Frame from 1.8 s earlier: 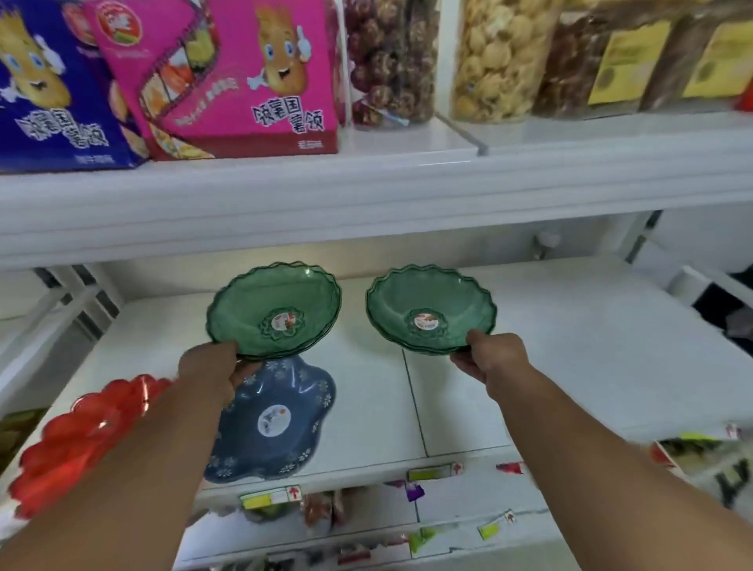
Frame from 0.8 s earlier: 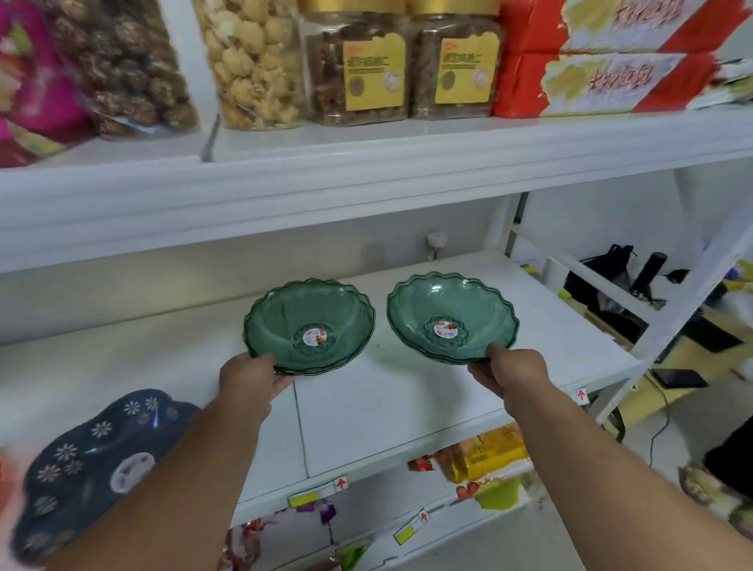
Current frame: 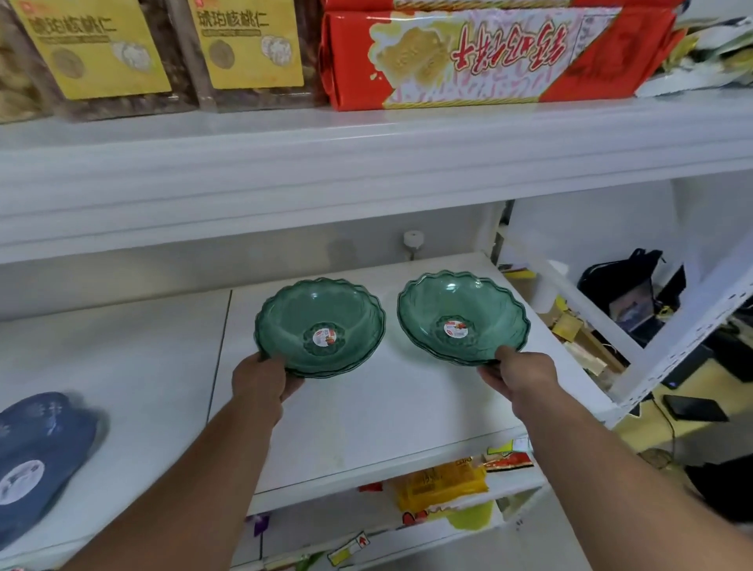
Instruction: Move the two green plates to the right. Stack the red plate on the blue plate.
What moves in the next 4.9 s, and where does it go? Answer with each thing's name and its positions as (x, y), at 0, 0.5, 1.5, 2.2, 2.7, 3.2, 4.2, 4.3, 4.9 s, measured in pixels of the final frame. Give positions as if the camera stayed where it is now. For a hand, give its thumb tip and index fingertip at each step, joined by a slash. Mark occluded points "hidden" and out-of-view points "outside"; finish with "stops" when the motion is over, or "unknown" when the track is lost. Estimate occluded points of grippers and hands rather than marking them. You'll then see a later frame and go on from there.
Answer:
green scalloped plate: (320, 327) (338, 315) (336, 302) stops
green scalloped plate: (462, 318) (467, 305) (454, 290) (453, 283) stops
left hand: (289, 359)/(286, 352) (312, 344)/(308, 337) (321, 328)/(319, 324) (316, 342)/(304, 347) (301, 428)/(276, 399) outside/(176, 551) outside outside outside
right hand: (497, 356)/(492, 359) (498, 334)/(493, 338) (483, 313)/(481, 315) (475, 327)/(477, 343) (356, 420)/(354, 376) (277, 545)/(272, 482) outside outside outside

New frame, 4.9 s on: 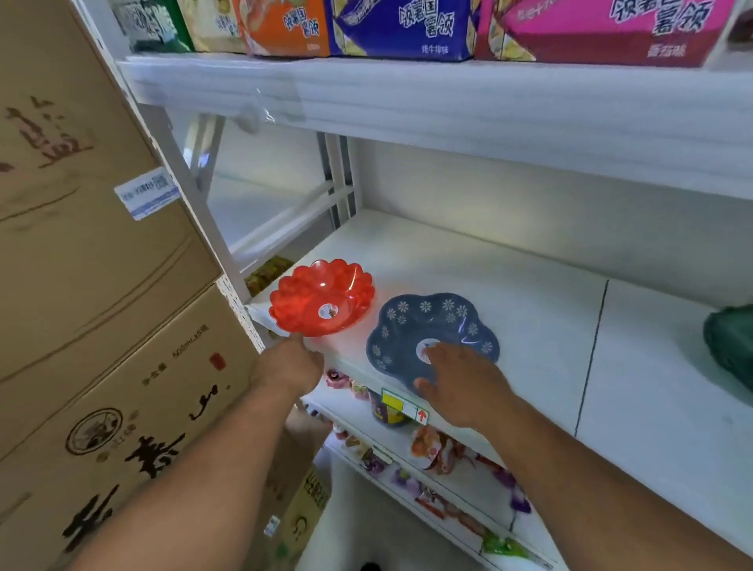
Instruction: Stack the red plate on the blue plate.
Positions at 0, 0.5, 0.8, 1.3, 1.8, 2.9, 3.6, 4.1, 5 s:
red translucent scalloped plate: (322, 297) (343, 291) (356, 288) (380, 282) (421, 339) (448, 339) (628, 418) outside outside
blue flower-shaped plate: (431, 340) (431, 340) (437, 348) (437, 350) (437, 351) (462, 352) (629, 423) outside outside
right hand: (416, 375)/(428, 347) (459, 370)/(470, 360) (465, 378)/(468, 373) (462, 383)/(456, 392) (464, 397)/(452, 390) (477, 404)/(464, 389) (693, 506)/(681, 504) outside outside

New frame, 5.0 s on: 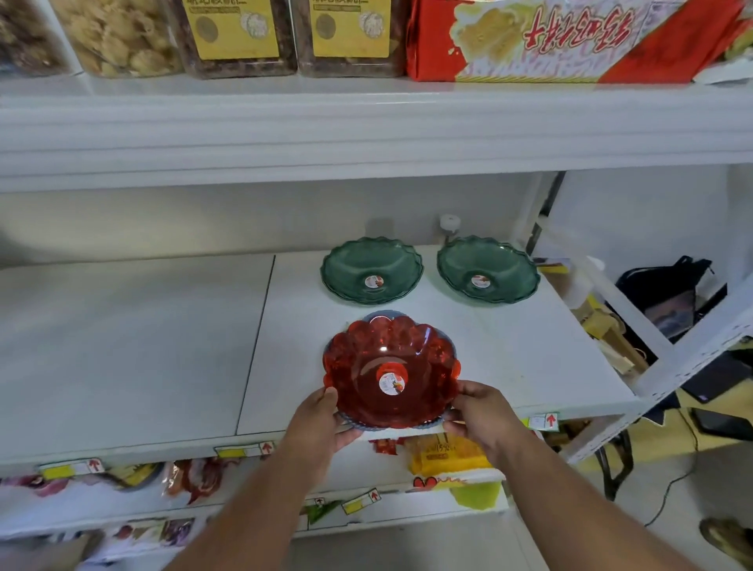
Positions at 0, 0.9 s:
right hand: (452, 402)/(437, 398) (454, 389)/(438, 379)

